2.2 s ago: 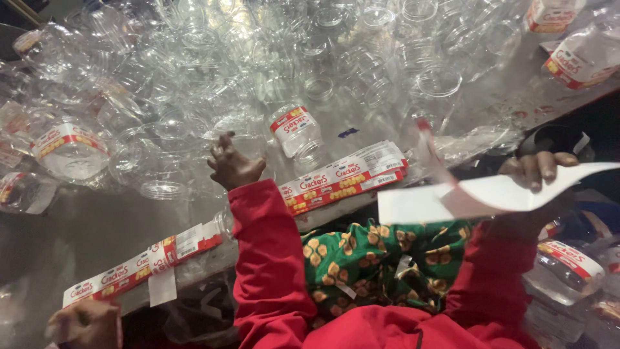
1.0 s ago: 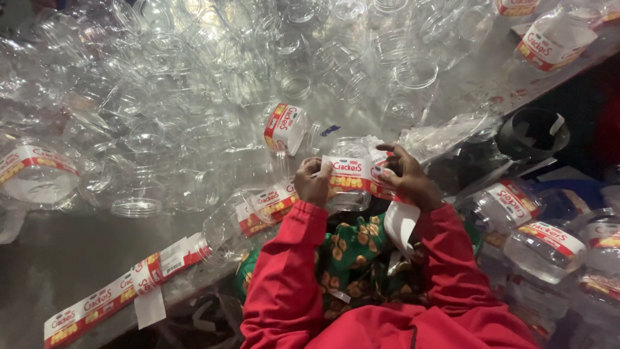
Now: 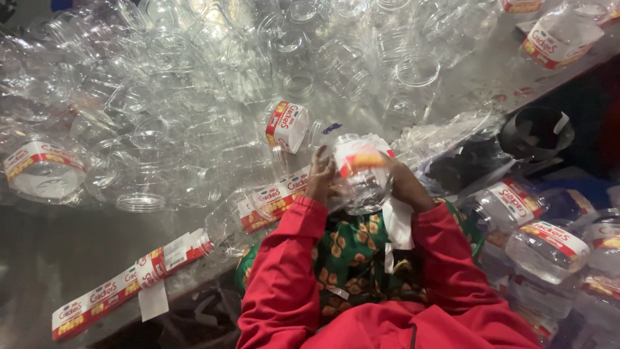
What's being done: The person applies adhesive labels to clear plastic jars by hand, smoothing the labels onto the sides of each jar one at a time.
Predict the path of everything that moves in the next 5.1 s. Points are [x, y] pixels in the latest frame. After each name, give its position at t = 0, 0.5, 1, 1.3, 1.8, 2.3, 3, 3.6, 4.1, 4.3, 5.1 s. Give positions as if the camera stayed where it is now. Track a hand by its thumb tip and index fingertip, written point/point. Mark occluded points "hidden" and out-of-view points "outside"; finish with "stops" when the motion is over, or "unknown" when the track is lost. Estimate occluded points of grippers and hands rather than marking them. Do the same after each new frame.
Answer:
clear plastic jar: [361, 174] [319, 121] [338, 129] [337, 132] [339, 136] [346, 141] [372, 143] [351, 103] stops
red and white Crackers label: [362, 158] [309, 112] [342, 119] [346, 124] [349, 128] [353, 133] [384, 140] [353, 120] stops
red and white Crackers label: [397, 221] [354, 163] [368, 180] [381, 174] [368, 177] [371, 175] [441, 145] [399, 167] [387, 180] [386, 184] [367, 175]
left hand: [333, 159]/[325, 145] [325, 154]/[314, 152] [338, 157]/[322, 158] [339, 161]/[322, 160] [336, 163]/[328, 162] [348, 165]/[337, 164] [364, 165]/[363, 161] [380, 162]/[381, 146] [388, 183]/[379, 162] [390, 189]/[382, 162] [374, 169]/[370, 160]
right hand: [371, 173]/[374, 149] [339, 161]/[335, 142] [349, 149]/[370, 109] [372, 136]/[372, 129] [369, 142]/[370, 138] [375, 141]/[376, 133] [423, 127]/[428, 119] [362, 159]/[358, 153] [346, 172]/[341, 167] [346, 171]/[341, 166] [379, 152]/[378, 139]

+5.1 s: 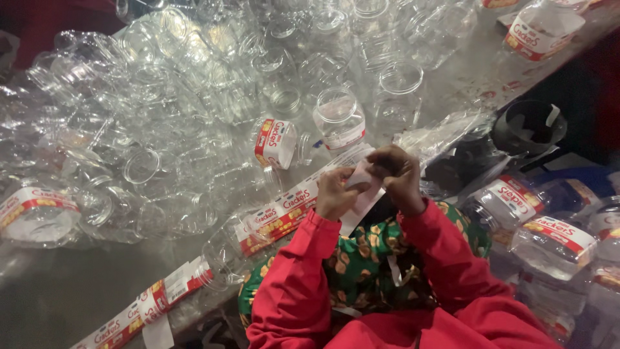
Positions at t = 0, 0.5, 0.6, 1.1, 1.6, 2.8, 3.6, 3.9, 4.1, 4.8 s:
red and white Crackers label: [361, 192] [359, 209] [358, 210] [355, 215] [364, 205] [369, 215] [352, 192] [348, 184] [349, 182] [382, 209]
left hand: [368, 185]/[363, 176] [362, 187]/[358, 187] [360, 186]/[358, 188] [358, 194]/[356, 191] [361, 196]/[359, 196] [375, 184]/[367, 193] [340, 172]/[349, 158] [335, 165]/[338, 165] [340, 162]/[339, 170] [306, 178]/[340, 182]
right hand: [371, 168]/[369, 154] [362, 191]/[351, 174] [362, 193]/[352, 174] [361, 201]/[347, 174] [401, 168]/[392, 157] [373, 182]/[380, 183] [447, 158]/[451, 159] [451, 172]/[452, 162] [456, 150]/[450, 150] [402, 190]/[389, 183]

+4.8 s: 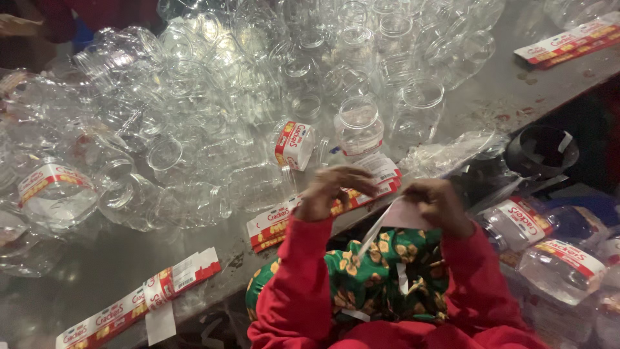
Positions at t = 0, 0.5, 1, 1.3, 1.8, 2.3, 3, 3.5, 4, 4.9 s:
red and white Crackers label: [397, 215] [387, 207] [390, 209] [392, 207] [390, 203] [384, 208] [377, 215] [428, 224] [413, 219] [367, 191]
clear plastic jar: [260, 187] [260, 187] [260, 187] [260, 187] [260, 187] [260, 187] [260, 187] [262, 181] [354, 179] [367, 189]
left hand: [334, 173]/[365, 180] [361, 217]/[364, 213] [385, 209]/[375, 207] [375, 211]/[378, 199] [388, 201]/[383, 199] [378, 202]/[382, 200] [375, 213]/[390, 202] [268, 199]/[249, 157] [368, 190]/[349, 158] [342, 178]/[343, 178]
right hand: [419, 198]/[406, 190] [415, 200]/[406, 196] [409, 205]/[396, 196] [417, 202]/[397, 188] [393, 193]/[393, 184] [385, 194]/[385, 187] [386, 198]/[376, 185] [449, 178]/[445, 163] [419, 178]/[411, 166] [389, 195]/[395, 177]

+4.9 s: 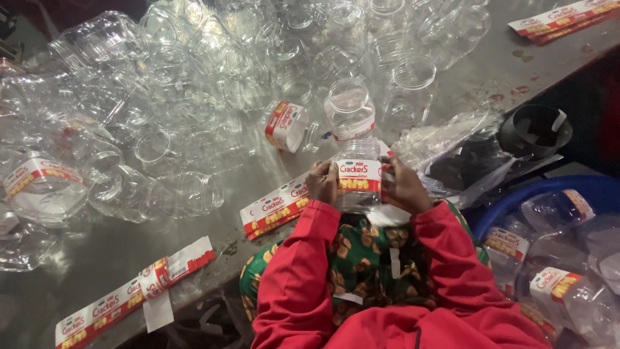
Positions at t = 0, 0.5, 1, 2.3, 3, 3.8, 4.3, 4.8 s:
red and white Crackers label: [358, 176] [365, 156] [365, 137] [330, 151] [330, 155] [380, 168] [279, 143] [250, 184]
clear plastic jar: [357, 174] [368, 176] [355, 151] [323, 159] [324, 154] [369, 169] [265, 149] [242, 171]
red and white Crackers label: hidden hidden [419, 205] [344, 219] [344, 219] [344, 219] [344, 219] [326, 194]
left hand: [333, 164]/[334, 164] [338, 163]/[337, 155] [317, 158]/[314, 162] [286, 154]/[286, 161] [296, 152]/[297, 161] [367, 180]/[353, 182] [274, 168]/[264, 169] [299, 153]/[261, 132]
right hand: [381, 180]/[387, 161] [381, 169]/[367, 163] [378, 173]/[377, 151] [356, 199]/[359, 189] [347, 212]/[350, 206] [394, 164]/[399, 155] [361, 191]/[356, 181] [366, 206]/[356, 194]

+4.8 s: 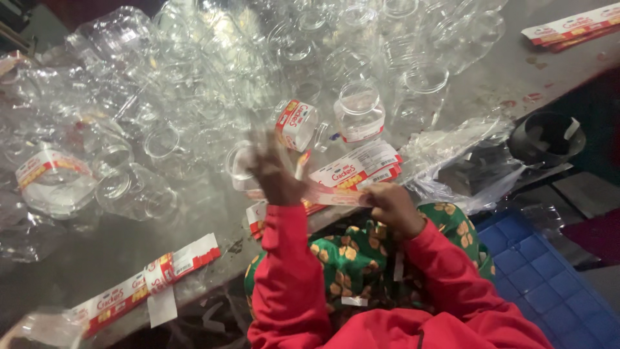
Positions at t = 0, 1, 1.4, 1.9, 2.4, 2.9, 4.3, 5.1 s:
red and white Crackers label: [334, 196] [312, 178] [324, 176] [357, 188] [343, 189] [370, 213] [360, 229] [363, 230]
left hand: [308, 155]/[272, 133] [378, 199]/[363, 198] [371, 203]/[368, 200] [359, 182]/[364, 171] [317, 175]/[310, 161] [365, 212]/[361, 202] [368, 204]/[366, 200] [374, 201]/[372, 201]
right hand: [374, 209]/[363, 198] [374, 191]/[375, 183] [371, 207]/[363, 181] [456, 170]/[454, 165] [368, 209]/[365, 185] [384, 209]/[376, 200] [374, 200]/[368, 180] [377, 201]/[364, 183]

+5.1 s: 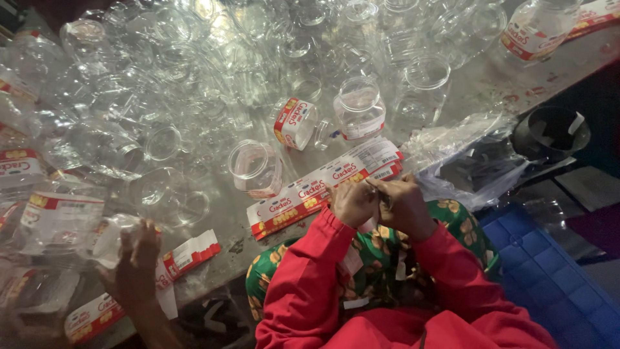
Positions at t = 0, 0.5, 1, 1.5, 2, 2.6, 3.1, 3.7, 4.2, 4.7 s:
red and white Crackers label: [364, 227] [372, 191] [359, 209] [429, 195] [429, 199] [405, 218] [377, 188] [365, 185] [379, 160] [373, 161]
clear plastic jar: [169, 198] [169, 198] [169, 198] [169, 198] [155, 202] [369, 179] [371, 180] [370, 183] [393, 178] [368, 151]
left hand: [376, 197]/[374, 198] [365, 186]/[369, 175] [364, 197]/[353, 197] [196, 169]/[161, 164] [182, 187]/[123, 207] [359, 193]/[381, 183] [341, 170]/[343, 171] [338, 176]/[338, 180] [342, 175]/[346, 170] [352, 179]/[336, 174]
right hand: [379, 197]/[365, 180] [460, 161]/[454, 158] [377, 204]/[368, 192] [451, 157]/[443, 158] [460, 165]/[449, 156] [445, 176]/[426, 161] [390, 186]/[387, 159] [389, 185]/[387, 159] [372, 183]/[369, 153] [384, 177]/[411, 145]

